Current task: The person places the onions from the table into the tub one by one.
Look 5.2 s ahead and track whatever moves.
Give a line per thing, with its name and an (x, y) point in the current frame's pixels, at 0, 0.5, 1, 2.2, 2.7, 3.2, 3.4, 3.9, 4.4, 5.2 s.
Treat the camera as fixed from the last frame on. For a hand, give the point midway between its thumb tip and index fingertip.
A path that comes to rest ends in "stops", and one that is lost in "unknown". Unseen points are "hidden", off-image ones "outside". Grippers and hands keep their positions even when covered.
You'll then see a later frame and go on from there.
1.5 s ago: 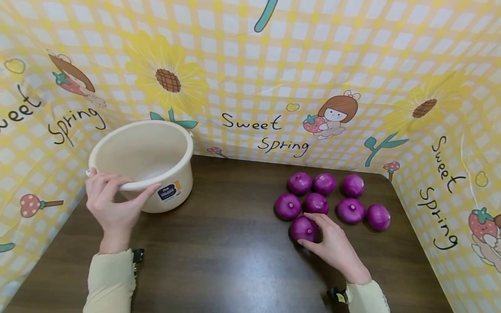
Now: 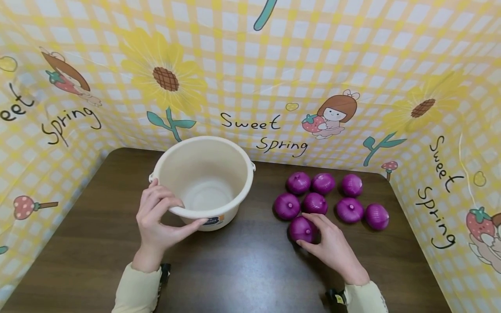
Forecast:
cream plastic tub: (204, 182) (217, 191) (230, 207) (235, 213) stops
purple onion: (301, 230) (301, 230) (301, 230) (304, 228) (307, 221) (310, 213) (312, 209) (311, 203) (303, 199) (290, 189)
left hand: (184, 211) (191, 224) (194, 242) (197, 248) stops
right hand: (290, 226) (290, 226) (291, 226) (293, 225) (296, 219) (300, 212) (301, 209) (302, 203) (299, 198) (288, 191)

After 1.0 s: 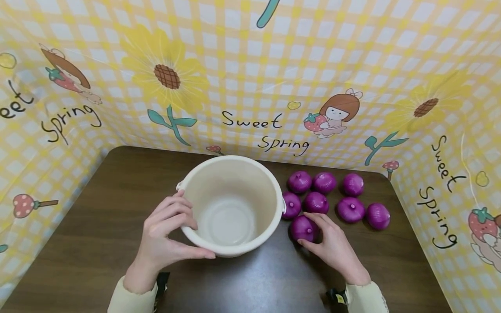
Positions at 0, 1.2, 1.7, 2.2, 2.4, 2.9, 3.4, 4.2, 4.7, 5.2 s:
cream plastic tub: (232, 206) (237, 213) stops
purple onion: (304, 230) (305, 227) (309, 221) (312, 212) (314, 209) (313, 203) (306, 199) (294, 189) (275, 194) (247, 229)
right hand: (292, 225) (294, 224) (297, 219) (302, 211) (303, 209) (304, 203) (301, 197) (290, 190) (274, 196) (264, 204)

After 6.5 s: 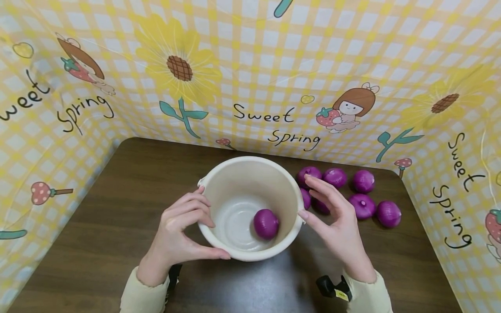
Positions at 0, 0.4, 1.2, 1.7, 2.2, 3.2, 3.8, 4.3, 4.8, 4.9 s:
right hand: (295, 197) (308, 192) (315, 184) (308, 181) (301, 182) (289, 192) stops

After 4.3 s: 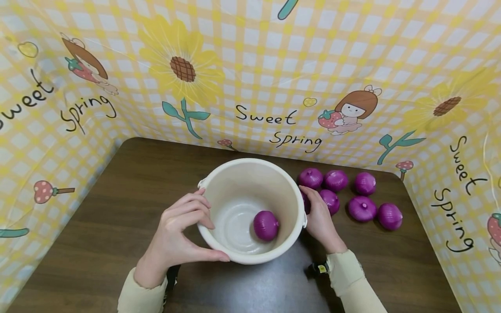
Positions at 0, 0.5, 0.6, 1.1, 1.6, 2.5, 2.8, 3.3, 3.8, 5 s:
purple onion: (305, 201) (306, 201) (306, 201) (306, 201) (308, 201) (324, 194) (324, 192) (325, 187) (324, 182) (308, 183)
right hand: (288, 196) (289, 196) (289, 197) (291, 198) (296, 198) (313, 189) (315, 188) (317, 185) (316, 183) (302, 182)

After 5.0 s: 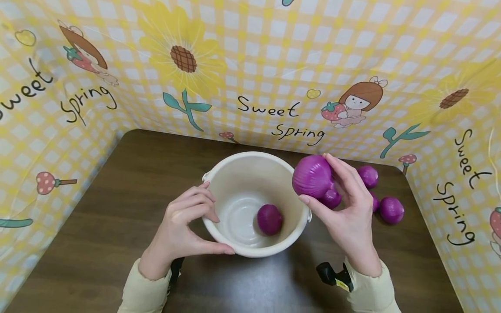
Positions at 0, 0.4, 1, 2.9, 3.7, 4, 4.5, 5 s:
purple onion: (312, 177) (303, 180) (290, 188) (231, 217) stops
right hand: (305, 176) (295, 178) (279, 187) (267, 202) (283, 195) (292, 192) (305, 188) (317, 185)

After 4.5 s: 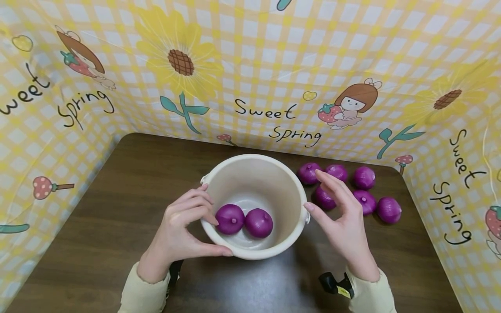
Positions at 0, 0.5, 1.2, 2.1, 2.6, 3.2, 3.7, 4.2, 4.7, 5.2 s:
right hand: (303, 189) (314, 186) (323, 181) (323, 181) (323, 180) (321, 186) (318, 189) stops

